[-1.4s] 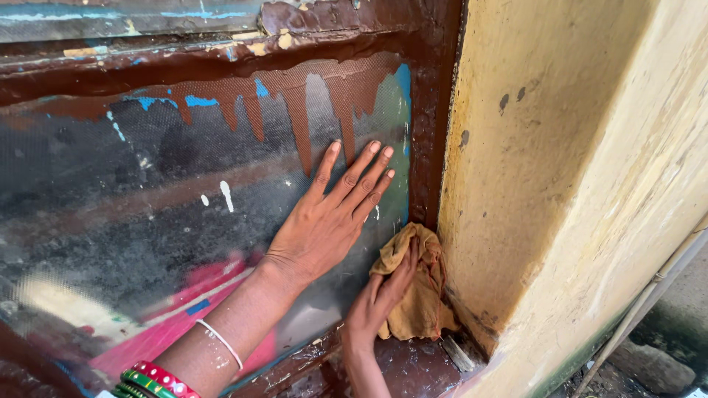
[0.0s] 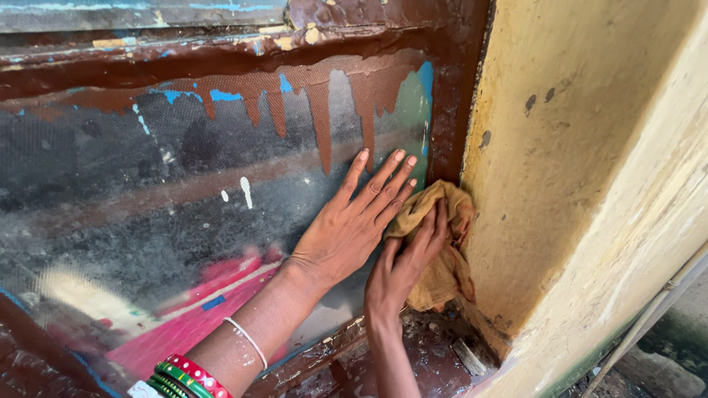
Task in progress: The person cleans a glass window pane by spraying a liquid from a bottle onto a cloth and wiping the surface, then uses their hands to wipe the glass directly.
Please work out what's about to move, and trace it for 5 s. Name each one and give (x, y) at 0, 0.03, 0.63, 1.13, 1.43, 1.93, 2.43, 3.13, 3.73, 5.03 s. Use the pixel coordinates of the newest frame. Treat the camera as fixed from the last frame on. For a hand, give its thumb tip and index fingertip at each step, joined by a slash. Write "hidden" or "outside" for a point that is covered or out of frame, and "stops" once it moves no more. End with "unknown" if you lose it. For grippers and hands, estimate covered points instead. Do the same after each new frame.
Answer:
tan-brown cleaning cloth: (439, 243) (439, 244) (427, 266) (422, 262) (424, 289) (425, 298) (426, 299) (439, 291) (421, 293) (415, 302)
left hand: (384, 225)/(410, 177) (385, 226)/(409, 176) (380, 222)/(410, 177) (384, 227)/(411, 181) (382, 224)/(413, 179) (383, 226)/(412, 181) (385, 228)/(413, 185) (374, 308)/(395, 278) (365, 311)/(385, 283) (357, 307)/(377, 273)
right hand: (399, 235)/(431, 211) (399, 231)/(432, 207) (393, 255)/(422, 232) (386, 258)/(409, 227) (389, 267)/(422, 254) (390, 273)/(425, 261) (388, 295)/(418, 273) (421, 306)/(449, 277) (390, 296)/(411, 270) (367, 328)/(398, 287)

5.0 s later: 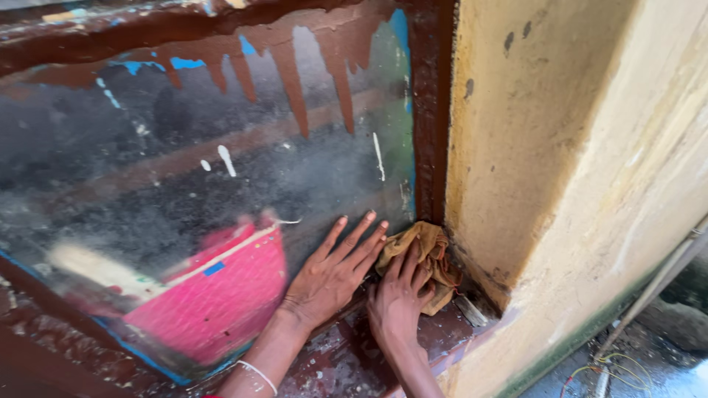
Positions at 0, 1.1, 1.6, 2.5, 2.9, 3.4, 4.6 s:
tan-brown cleaning cloth: (421, 263) (420, 260) (423, 266) (402, 271) (415, 268) stops
left hand: (359, 270)/(377, 236) (360, 275)/(379, 242) (342, 304)/(363, 277) (338, 311)/(352, 293) (335, 313)/(354, 290) (337, 313)/(357, 289) (339, 306)/(359, 278)
right hand: (374, 290)/(404, 250) (379, 289)/(409, 244) (387, 291)/(409, 251) (369, 312)/(382, 271) (385, 290)/(405, 247) (369, 288)/(402, 253) (363, 300)/(391, 256)

